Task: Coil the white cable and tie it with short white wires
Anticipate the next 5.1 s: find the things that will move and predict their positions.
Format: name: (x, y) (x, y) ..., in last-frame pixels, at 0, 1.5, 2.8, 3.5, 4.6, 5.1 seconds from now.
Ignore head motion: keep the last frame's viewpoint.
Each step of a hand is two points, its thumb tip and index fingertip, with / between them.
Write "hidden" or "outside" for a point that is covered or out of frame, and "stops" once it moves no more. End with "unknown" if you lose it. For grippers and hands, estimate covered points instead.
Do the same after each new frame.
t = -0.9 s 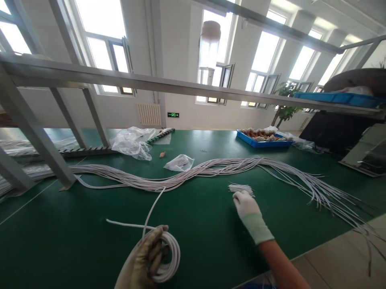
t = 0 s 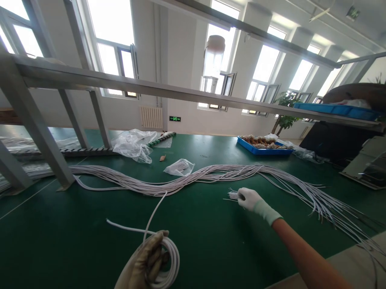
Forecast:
coiled white cable: (164, 261) (171, 281) (165, 283) (159, 280) hidden hidden
short white tie wire: (235, 193) hidden hidden (164, 250) (163, 262) (169, 262)
left hand: (157, 249)/(159, 236) (169, 245)/(172, 253) (167, 258)/(164, 255) (161, 252)/(164, 246) unknown
right hand: (237, 200)/(238, 200) (181, 261)/(171, 241) (175, 251)/(167, 248) (166, 241)/(164, 239) (169, 261)/(167, 255) (176, 262)/(177, 273)

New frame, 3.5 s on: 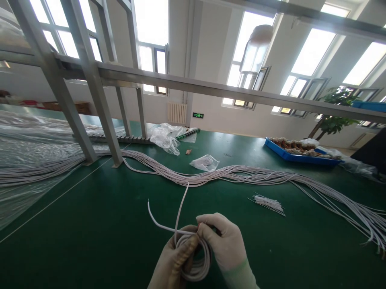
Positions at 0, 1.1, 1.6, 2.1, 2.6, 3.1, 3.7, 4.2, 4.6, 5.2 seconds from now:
short white tie wire: (198, 232) (196, 241) (202, 243) (203, 240) (203, 244) (202, 243) (202, 244) (201, 245) (204, 251) (207, 248)
right hand: (200, 225)/(197, 222) (201, 243)/(200, 237) (209, 245)/(209, 255) (209, 227)/(206, 240) (205, 245)/(209, 252) (208, 248)/(205, 249) (209, 245)/(202, 242) (219, 241)/(212, 233) (207, 258)/(210, 258) (210, 239)/(211, 252)

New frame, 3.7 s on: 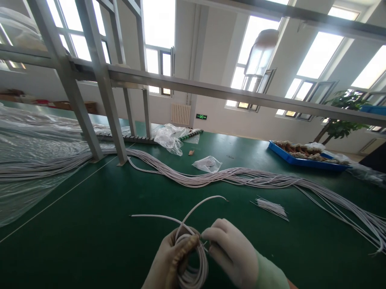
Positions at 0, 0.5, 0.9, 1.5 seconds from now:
left hand: (197, 231)/(198, 236) (192, 228)/(198, 235) (199, 231)/(204, 237) (204, 239)/(202, 241)
right hand: (210, 245)/(203, 242) (220, 241)/(213, 233) (208, 258)/(211, 258) (212, 239)/(212, 252)

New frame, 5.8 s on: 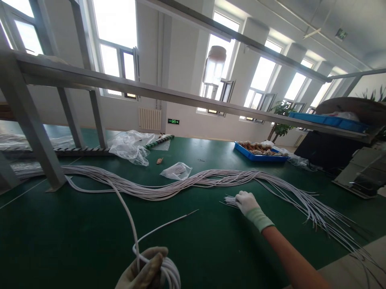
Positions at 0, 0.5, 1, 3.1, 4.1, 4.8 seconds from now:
short white tie wire: hidden hidden (225, 198) hidden (164, 266) (171, 266)
right hand: (234, 202)/(236, 202) (235, 202)/(237, 202) (228, 206)/(224, 205) (168, 270)/(164, 258) (167, 255)/(163, 258) (178, 257)/(175, 262)

